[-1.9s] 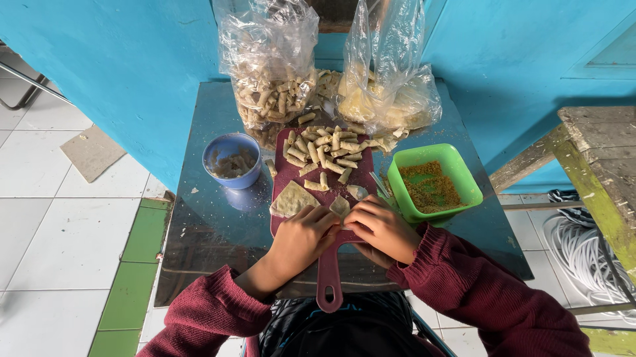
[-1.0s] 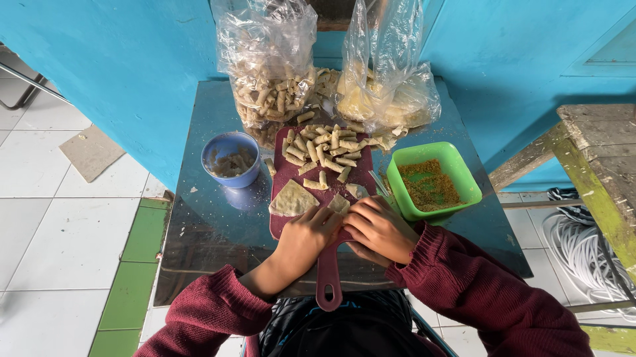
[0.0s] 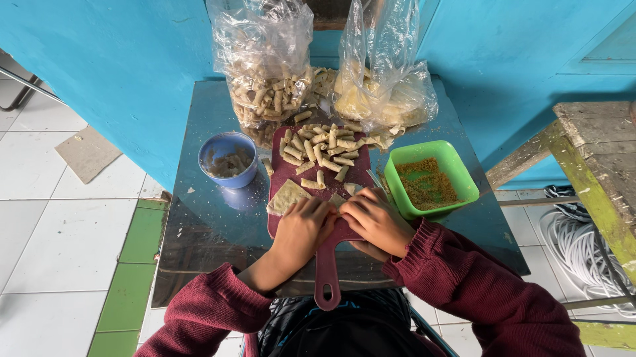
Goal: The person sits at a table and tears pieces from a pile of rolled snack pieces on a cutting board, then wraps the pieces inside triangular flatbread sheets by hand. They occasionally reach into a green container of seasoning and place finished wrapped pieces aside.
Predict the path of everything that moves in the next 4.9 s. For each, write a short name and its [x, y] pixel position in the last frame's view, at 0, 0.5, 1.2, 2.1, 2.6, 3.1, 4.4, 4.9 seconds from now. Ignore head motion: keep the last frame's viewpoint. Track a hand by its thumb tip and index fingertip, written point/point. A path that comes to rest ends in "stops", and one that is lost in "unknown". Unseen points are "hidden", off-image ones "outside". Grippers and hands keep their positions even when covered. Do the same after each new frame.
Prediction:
triangular pastry wrapper: [287, 197] [287, 197] [287, 197] [287, 197] [287, 197] [296, 200] [331, 219] [334, 219]
left hand: [333, 219]/[331, 211] [333, 217]/[330, 208] [328, 213]/[330, 203] [319, 212]/[327, 195] [307, 207]/[306, 191] [314, 217]/[306, 203] [273, 187]/[262, 175] [277, 194]/[276, 180]
right hand: [349, 220]/[346, 213] [345, 228]/[346, 210] [344, 212]/[342, 206] [351, 213]/[339, 200] [346, 208]/[333, 189] [353, 211]/[350, 202] [348, 217]/[359, 214] [373, 203]/[372, 195]

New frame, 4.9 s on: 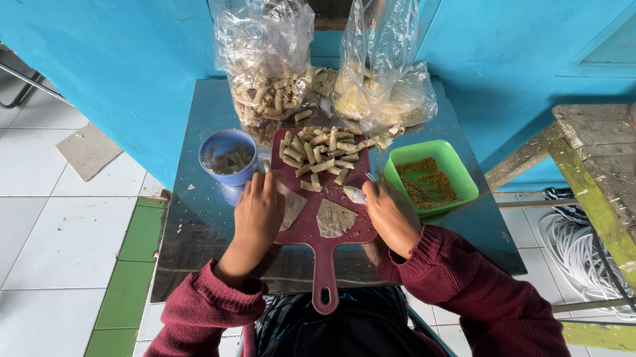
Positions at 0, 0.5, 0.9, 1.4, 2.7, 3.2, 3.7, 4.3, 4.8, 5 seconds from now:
small plastic spoon: [360, 197] [351, 194] [342, 200] [340, 204] [351, 192] stops
left hand: [277, 193]/[276, 178] [328, 242]/[344, 226] [326, 244]/[342, 230] [329, 245]/[343, 231] [329, 237]/[323, 220] [323, 230]/[315, 215] [324, 227]/[315, 219] [325, 227]/[312, 218] [327, 224]/[313, 218] [329, 230]/[311, 219]
right hand: [372, 203]/[372, 195] [367, 204]/[361, 193] [360, 211]/[338, 198] [358, 217]/[330, 206] [416, 201]/[397, 179] [416, 199]/[411, 181] [411, 193]/[408, 186] [403, 171]/[410, 171] [335, 229]/[334, 219] [338, 228]/[334, 219]

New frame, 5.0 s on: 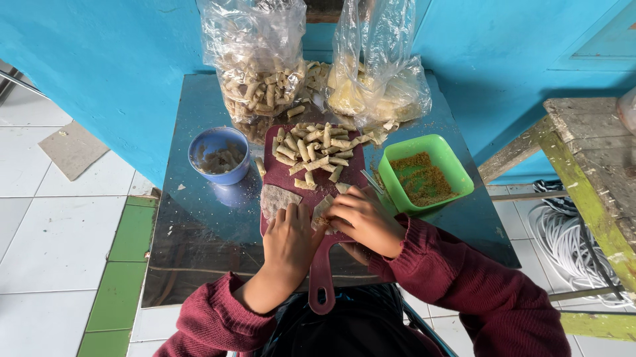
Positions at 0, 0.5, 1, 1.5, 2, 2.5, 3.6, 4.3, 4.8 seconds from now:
left hand: [323, 227]/[305, 217] [323, 223]/[310, 212] [327, 224]/[321, 214] [327, 228]/[320, 220] [326, 227]/[320, 218] [319, 237]/[323, 226] [317, 234]/[322, 223] [315, 225]/[312, 217] [314, 226]/[313, 217]
right hand: [333, 225]/[328, 216] [342, 217]/[334, 214] [346, 222]/[353, 213] [340, 220]/[342, 209] [338, 217]/[335, 213] [332, 225]/[328, 216] [331, 241]/[336, 222] [322, 229]/[323, 219] [323, 224]/[323, 217]

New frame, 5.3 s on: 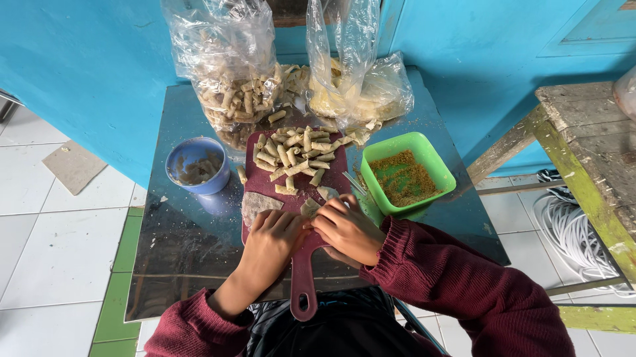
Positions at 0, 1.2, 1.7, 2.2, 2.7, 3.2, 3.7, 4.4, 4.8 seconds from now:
triangular pastry wrapper: [309, 210] [312, 208] [313, 209] [311, 207] [308, 206] [311, 200] [320, 191] hidden hidden
triangular pastry wrapper: [258, 205] [258, 205] [258, 205] [258, 205] [258, 205] [258, 205] [258, 205] [266, 210] [295, 215]
left hand: [305, 233]/[304, 220] [309, 219]/[303, 215] [307, 219]/[304, 212] [300, 222]/[305, 204] [298, 220]/[298, 195] [285, 217]/[288, 196] [273, 212]/[263, 194] [292, 226]/[281, 216] [303, 217]/[298, 217]
right hand: [321, 234]/[320, 227] [324, 227]/[322, 218] [328, 245]/[319, 219] [322, 217]/[318, 209] [327, 216]/[314, 203] [326, 207]/[316, 193] [331, 195]/[321, 180] [346, 194]/[351, 187] [356, 208]/[354, 192]

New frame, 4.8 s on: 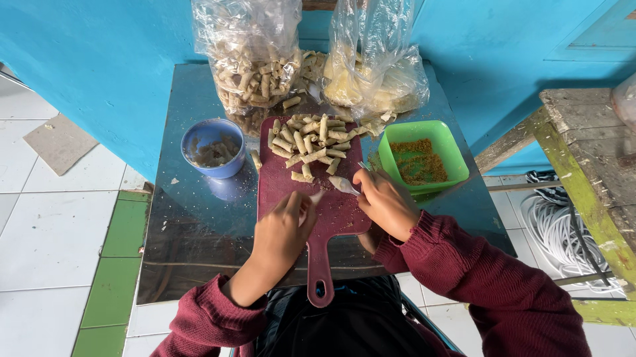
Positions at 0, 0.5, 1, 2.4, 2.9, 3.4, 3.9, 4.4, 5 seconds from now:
triangular pastry wrapper: [309, 202] [329, 226] [332, 225] [323, 213] [323, 213] [323, 213] [313, 212] [319, 210] [321, 210]
small plastic spoon: [348, 187] [338, 191] [339, 204] [349, 181] stops
left hand: [309, 206]/[304, 205] [313, 233]/[314, 216] [322, 240]/[324, 224] [307, 214]/[296, 194] [310, 218]/[297, 198] [302, 210]/[292, 197] [315, 223]/[296, 205] [315, 218]/[298, 201] [320, 217]/[311, 213]
right hand: [362, 199]/[361, 184] [361, 200]/[344, 191] [353, 233]/[334, 206] [397, 184]/[383, 161] [392, 175]/[388, 164] [400, 161]/[401, 158] [321, 223]/[314, 215] [329, 212]/[332, 207] [336, 214]/[339, 204]

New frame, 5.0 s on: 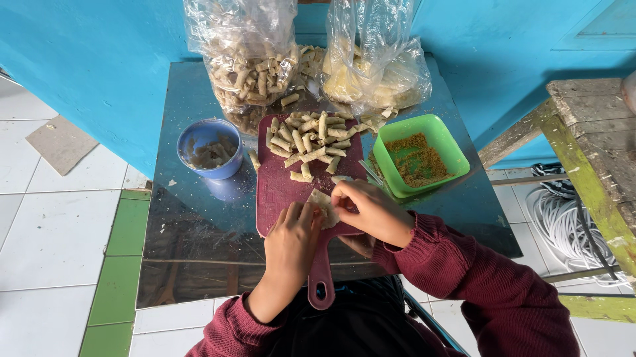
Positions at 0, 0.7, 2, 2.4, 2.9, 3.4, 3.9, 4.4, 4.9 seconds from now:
triangular pastry wrapper: [322, 208] [318, 203] [315, 201] [315, 201] [317, 205] [317, 201] [311, 194] [321, 124] hidden
left hand: [321, 216]/[312, 212] [312, 233]/[316, 218] [314, 218]/[309, 210] [308, 217]/[308, 207] [309, 219]/[308, 211] [307, 218]/[307, 189] [268, 191]/[265, 166] [262, 163]/[262, 158] [294, 170]/[290, 162]
right hand: [338, 213]/[340, 202] [331, 238]/[326, 220] [325, 216]/[323, 207] [332, 241]/[321, 207] [323, 217]/[322, 209] [334, 233]/[324, 203] [323, 201]/[320, 189] [318, 130]/[318, 121] [295, 100]/[288, 99]

